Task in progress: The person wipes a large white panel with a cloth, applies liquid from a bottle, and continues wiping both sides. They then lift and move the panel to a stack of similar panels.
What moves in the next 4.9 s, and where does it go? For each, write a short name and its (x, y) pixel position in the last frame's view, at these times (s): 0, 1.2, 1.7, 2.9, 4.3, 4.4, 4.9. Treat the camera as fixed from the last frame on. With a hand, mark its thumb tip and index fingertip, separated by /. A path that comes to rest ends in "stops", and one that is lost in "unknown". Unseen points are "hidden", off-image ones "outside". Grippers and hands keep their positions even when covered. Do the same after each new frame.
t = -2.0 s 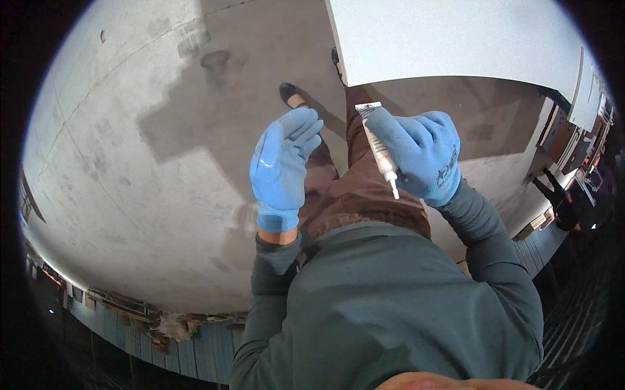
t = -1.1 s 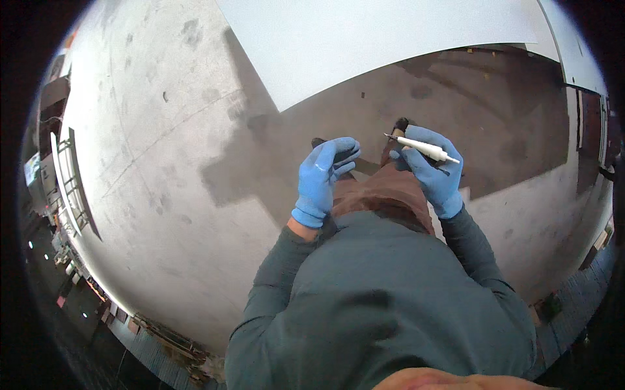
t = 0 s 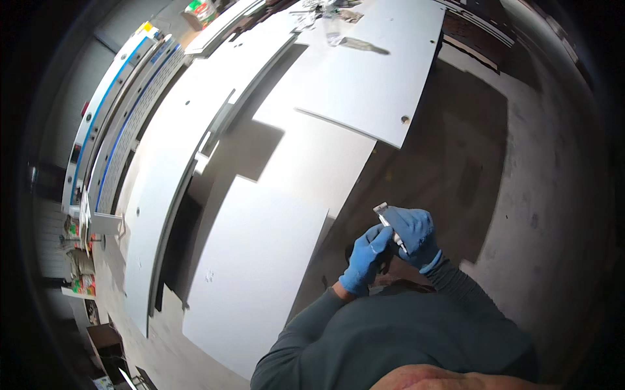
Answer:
white glue tube: (390, 226) (349, 35) (334, 22) stops
beige cloth: hidden (347, 20) (347, 20) (348, 1) (407, 11) stops
left hand: (387, 229)/(394, 226) (359, 32)/(358, 33) (365, 44)/(354, 43) (376, 48)/(362, 48) (404, 28)/(393, 27) (408, 24)/(396, 21) (412, 16)/(400, 10)
right hand: (388, 234)/(383, 212) (449, 69)/(442, 62) (414, 28)/(409, 25) outside (405, 15)/(403, 7) (406, 15)/(403, 10) (447, 49)/(444, 49)

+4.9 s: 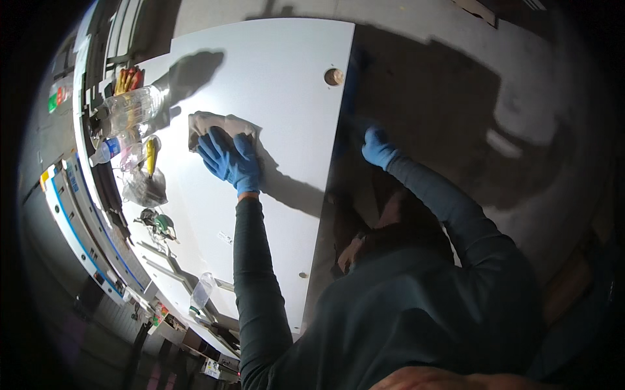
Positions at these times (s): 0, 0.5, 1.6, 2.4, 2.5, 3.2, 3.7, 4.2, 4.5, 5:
beige cloth: (223, 133) (229, 132) (228, 135) (228, 133) (230, 132) (237, 141) stops
bunch of white plastic caps: hidden hidden hidden hidden hidden (202, 221) (187, 204) (176, 206) (178, 205) (165, 216)
white plastic cap: hidden hidden hidden hidden hidden hidden (165, 190) (366, 71) (374, 68) (378, 63)
left hand: (244, 134)/(213, 129) (253, 135)/(224, 127) (255, 144)/(222, 137) (256, 139)/(224, 133) (257, 138)/(226, 132) (196, 229)/(199, 201) (180, 215)/(181, 201) (173, 212)/(176, 204) (176, 209)/(178, 202) (183, 218)/(181, 206)
right hand: (355, 139)/(352, 127) (338, 142)/(335, 134) (366, 131)/(367, 128) (364, 134)/(366, 131) (363, 139)/(365, 136) (204, 225)/(197, 212) (167, 183)/(162, 177) (353, 66)/(353, 57) (371, 65)/(376, 59) (364, 66)/(391, 44)

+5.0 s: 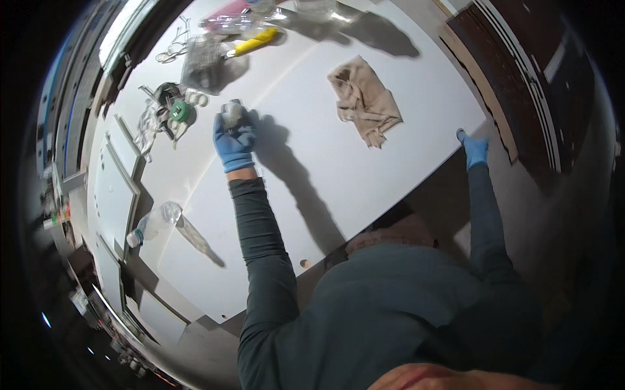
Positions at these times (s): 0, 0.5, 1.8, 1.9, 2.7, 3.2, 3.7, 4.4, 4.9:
white plastic cap: hidden hidden (250, 252) (252, 264) (246, 298) (217, 320) (227, 314) stops
white plastic cap: hidden hidden (250, 262) (253, 273) (240, 307) (228, 334) (229, 333) (212, 302) (198, 199)
left hand: (216, 116)/(225, 104) (257, 122)/(267, 113) (241, 253)/(241, 242) (244, 265)/(243, 254) (242, 296)/(241, 286) (226, 328)/(224, 323) (227, 329)/(225, 323) (206, 295)/(206, 288) (190, 186)/(193, 179)
right hand: (459, 131)/(477, 130) (270, 133)/(267, 121) (314, 262)/(305, 259) (312, 261)/(305, 259) (255, 294)/(253, 281) (224, 316)/(220, 309) (240, 313)/(230, 306) (241, 315)/(234, 313) (336, 150)/(338, 129)

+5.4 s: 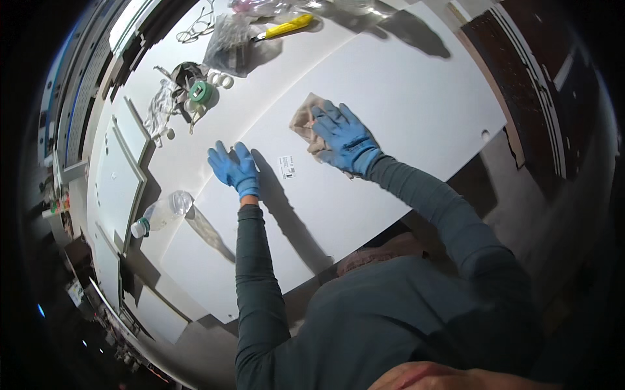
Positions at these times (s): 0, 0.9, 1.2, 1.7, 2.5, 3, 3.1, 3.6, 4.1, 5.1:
beige cloth: (317, 127) (308, 82) (328, 127) (376, 129) (418, 107) (394, 103) (363, 126) (293, 111) (431, 22) (461, 70)
clear plastic bottle with green neck ring: (164, 214) (162, 210) (194, 197) (356, 228) (421, 173) (373, 161) (340, 149) (199, 121) (192, 125) (202, 124)
left hand: (238, 147)/(220, 144) (163, 196)/(159, 209) (201, 198)/(183, 182) (347, 207)/(372, 206) (421, 159)/(420, 168) (379, 173)/(355, 138) (350, 167)/(320, 131) (212, 115)/(175, 128) (206, 122)/(180, 135) (312, 203)/(284, 204)
right hand: (322, 147)/(319, 117) (303, 95)/(303, 73) (308, 140)/(299, 106) (361, 158)/(361, 109) (413, 123)/(415, 89) (389, 129)/(387, 105) (360, 146)/(355, 122) (303, 123)/(293, 98) (427, 31)/(426, 13) (438, 84)/(447, 64)

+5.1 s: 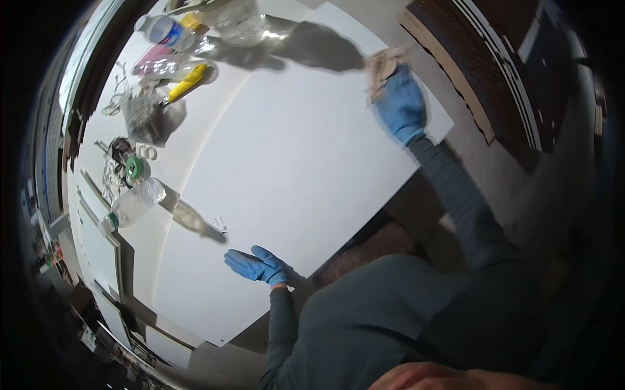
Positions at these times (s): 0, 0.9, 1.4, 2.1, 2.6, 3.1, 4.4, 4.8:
beige cloth: (388, 74) (431, 104) (314, 233) (262, 183) (216, 301) (229, 294) (179, 320) (156, 307)
left hand: (254, 247)/(232, 251) (250, 243)/(228, 246) (250, 254)/(227, 253) (240, 314)/(244, 309) (245, 317)/(249, 314) (241, 319)/(246, 315) (241, 321)/(243, 318) (236, 322)/(243, 319)
right hand: (361, 99)/(369, 71) (413, 119)/(426, 104) (324, 231)/(319, 214) (258, 199)/(256, 180) (224, 304)/(213, 298) (239, 303)/(228, 294) (188, 324)/(179, 322) (166, 310)/(156, 305)

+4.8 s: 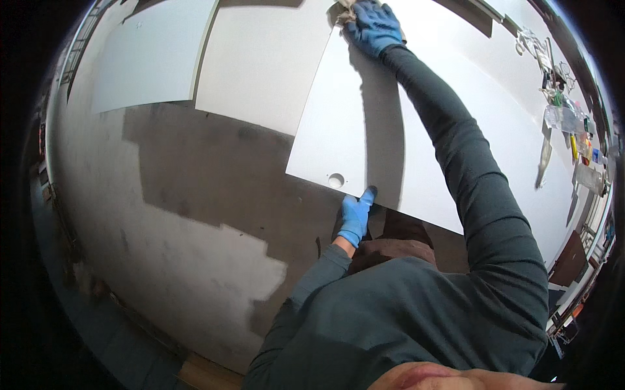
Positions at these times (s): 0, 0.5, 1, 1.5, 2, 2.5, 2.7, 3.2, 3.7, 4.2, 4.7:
beige cloth: (352, 14) (304, 141) (336, 151) (392, 167) (526, 220) (326, 141) (414, 148) (524, 220) (521, 125) (565, 142) (567, 148)
left hand: (373, 188)/(370, 193) (366, 202)/(365, 190) (339, 215)/(339, 208) (336, 208)/(337, 208) (349, 213)/(349, 213) (317, 214)/(320, 207) (321, 208)/(324, 202) (371, 205)/(377, 206) (420, 205)/(414, 207) (438, 223)/(428, 223) (450, 227)/(448, 217)
right hand: (342, 33)/(350, 13) (318, 154)/(307, 136) (341, 173)/(337, 155) (378, 187)/(388, 162) (520, 219)/(531, 224) (302, 155)/(298, 127) (401, 162)/(408, 134) (513, 220)/(526, 221) (512, 133)/(514, 124) (561, 145)/(569, 138) (551, 154)/(553, 156)

